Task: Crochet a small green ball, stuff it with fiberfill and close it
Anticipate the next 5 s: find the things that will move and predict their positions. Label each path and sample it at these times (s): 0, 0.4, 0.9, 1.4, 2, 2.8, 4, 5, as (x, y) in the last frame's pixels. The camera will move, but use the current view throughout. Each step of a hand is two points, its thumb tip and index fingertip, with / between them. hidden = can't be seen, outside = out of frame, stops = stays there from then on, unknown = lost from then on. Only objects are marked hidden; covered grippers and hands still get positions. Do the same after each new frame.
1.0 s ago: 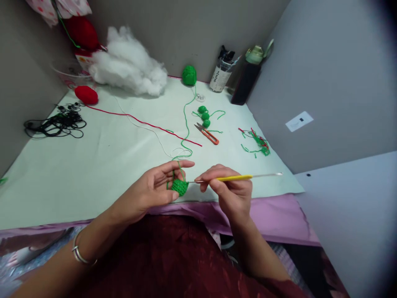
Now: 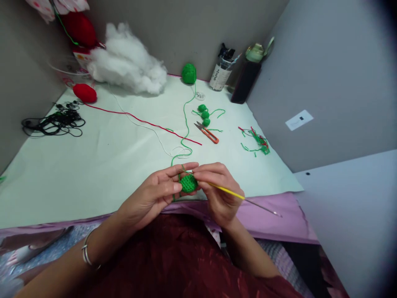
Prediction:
small green crocheted ball: (188, 183) (186, 185) (190, 187) (187, 188) (184, 183) (182, 181) (178, 179) (186, 185)
yellow-handled crochet hook: (230, 192) (240, 170) (231, 174) (233, 165) (223, 209) (239, 197) (237, 181) (234, 169)
left hand: (187, 183)/(198, 164) (188, 188)/(198, 170) (198, 197)/(198, 165) (195, 196)/(200, 168) (192, 187)/(194, 163) (189, 183)/(192, 159) (183, 176)/(193, 165) (196, 193)/(197, 168)
right hand: (200, 181)/(194, 176) (222, 172)/(216, 173) (208, 176)/(201, 175) (212, 172)/(204, 175) (196, 192)/(186, 190) (206, 187)/(201, 182) (212, 177)/(206, 174) (213, 172)/(204, 175)

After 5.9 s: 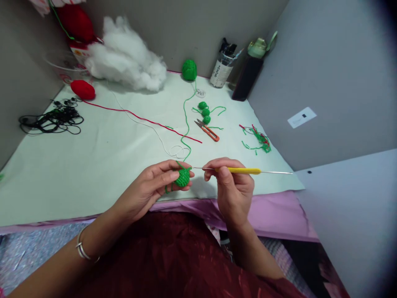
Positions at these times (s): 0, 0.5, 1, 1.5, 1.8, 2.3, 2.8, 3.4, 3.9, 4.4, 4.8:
small green crocheted ball: (182, 177) (183, 179) (188, 187) (186, 185) (186, 186) (186, 181) (188, 177) (192, 179) (186, 182) stops
yellow-handled crochet hook: (241, 171) (237, 172) (229, 181) (231, 169) (235, 168) (236, 196) (211, 218) (230, 190) (242, 171) (231, 162) (233, 166)
left hand: (182, 171)/(189, 169) (184, 173)/(189, 174) (194, 189)/(197, 163) (194, 193)/(195, 161) (193, 192)/(196, 164) (194, 184)/(191, 159) (192, 177)/(196, 161) (195, 180)/(192, 155) (189, 177)/(195, 163) (196, 191)/(196, 165) (192, 188)/(196, 166)
right hand: (219, 166)/(211, 168) (214, 169)/(206, 170) (204, 179)/(196, 177) (212, 173)/(204, 176) (215, 174)/(206, 179) (204, 188)/(191, 186) (188, 190)/(183, 185) (200, 178)/(193, 175) (216, 171)/(209, 172) (214, 166)/(206, 172) (212, 171)/(203, 175)

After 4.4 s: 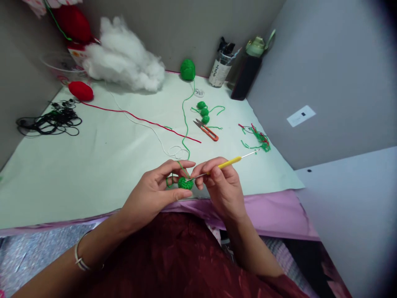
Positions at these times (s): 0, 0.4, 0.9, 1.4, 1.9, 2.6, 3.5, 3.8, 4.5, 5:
yellow-handled crochet hook: (229, 162) (231, 166) (224, 181) (230, 178) (237, 173) (223, 194) (229, 168) (232, 167) (230, 194) (201, 213)
left hand: (194, 191)/(194, 165) (191, 188)/(194, 167) (186, 187)/(192, 169) (189, 176)/(194, 162) (183, 181)/(193, 165) (194, 193)/(195, 163) (192, 191)/(197, 161) (192, 192)/(197, 164) (188, 187)/(191, 160) (187, 175)/(189, 160)
right hand: (212, 166)/(204, 172) (209, 171)/(201, 176) (199, 181)/(189, 182) unknown

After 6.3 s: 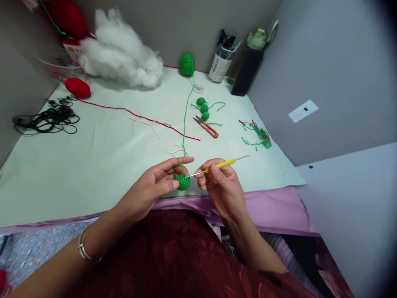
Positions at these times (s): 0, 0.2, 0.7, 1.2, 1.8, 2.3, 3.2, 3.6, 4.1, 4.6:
yellow-handled crochet hook: (223, 165) (224, 166) (232, 181) (227, 177) (225, 182) (231, 171) (224, 227) (211, 228) (207, 218) (236, 209)
left hand: (184, 181)/(192, 160) (178, 175)/(195, 166) (190, 189)/(195, 159) (193, 193)/(192, 158) (194, 192)/(192, 160) (191, 191)/(193, 164) (181, 176)/(185, 160) (190, 181)/(183, 158) (188, 178)/(180, 153) (191, 184)/(190, 154)
right hand: (209, 165)/(203, 169) (208, 167)/(203, 169) (206, 180)/(196, 178) (204, 178)/(196, 176) (200, 181)/(192, 178) (212, 179)/(201, 181) (194, 200)/(182, 192) (192, 199)/(180, 199) (192, 192)/(183, 181) (200, 194)/(195, 185)

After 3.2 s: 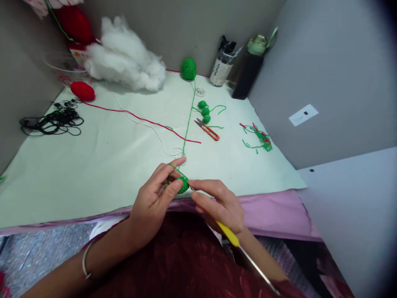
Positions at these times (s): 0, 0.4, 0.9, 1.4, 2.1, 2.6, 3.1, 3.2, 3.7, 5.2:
yellow-handled crochet hook: (226, 229) (213, 230) (208, 220) (237, 212) (240, 185) (232, 193) (236, 175) (238, 179) (238, 196) (243, 209)
left hand: (183, 178)/(187, 163) (192, 183)/(185, 160) (190, 180)/(182, 156) (193, 186)/(191, 157) (181, 178)/(191, 162) (192, 192)/(192, 160) (192, 191)/(189, 159) (192, 192)/(189, 160) (193, 197)/(191, 163) (188, 183)/(191, 161)
right hand: (195, 202)/(184, 194) (193, 201)/(182, 201) (194, 194)/(185, 183) (201, 196)/(196, 187) (215, 185)/(209, 183) (205, 188)/(197, 184) (216, 178)/(207, 180) (216, 182)/(206, 183) (209, 195)/(198, 193) (207, 195)/(198, 189)

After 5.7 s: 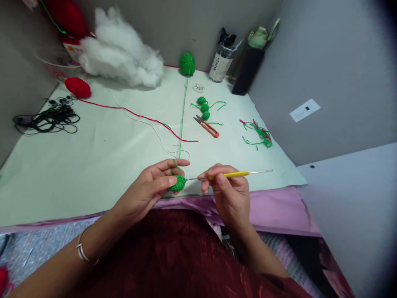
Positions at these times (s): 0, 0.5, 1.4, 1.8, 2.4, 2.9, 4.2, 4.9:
small green crocheted ball: (177, 183) (185, 181) (182, 177) (181, 177) (181, 175) (184, 177) (183, 180) (185, 185)
yellow-handled crochet hook: (234, 175) (235, 169) (242, 175) (237, 180) (237, 181) (236, 186) (237, 177) (211, 208)
left hand: (181, 176)/(188, 165) (186, 176)/(192, 163) (185, 172)/(186, 165) (186, 175)/(185, 166) (187, 176)/(186, 165) (190, 177)/(182, 146) (186, 173)/(187, 169) (189, 172)/(191, 154)
right hand: (216, 173)/(209, 174) (216, 168)/(208, 169) (218, 170)/(208, 169) (211, 174)/(202, 171) (208, 175)/(200, 172) (206, 177)/(198, 173) (213, 172)/(203, 171) (194, 185)/(186, 178)

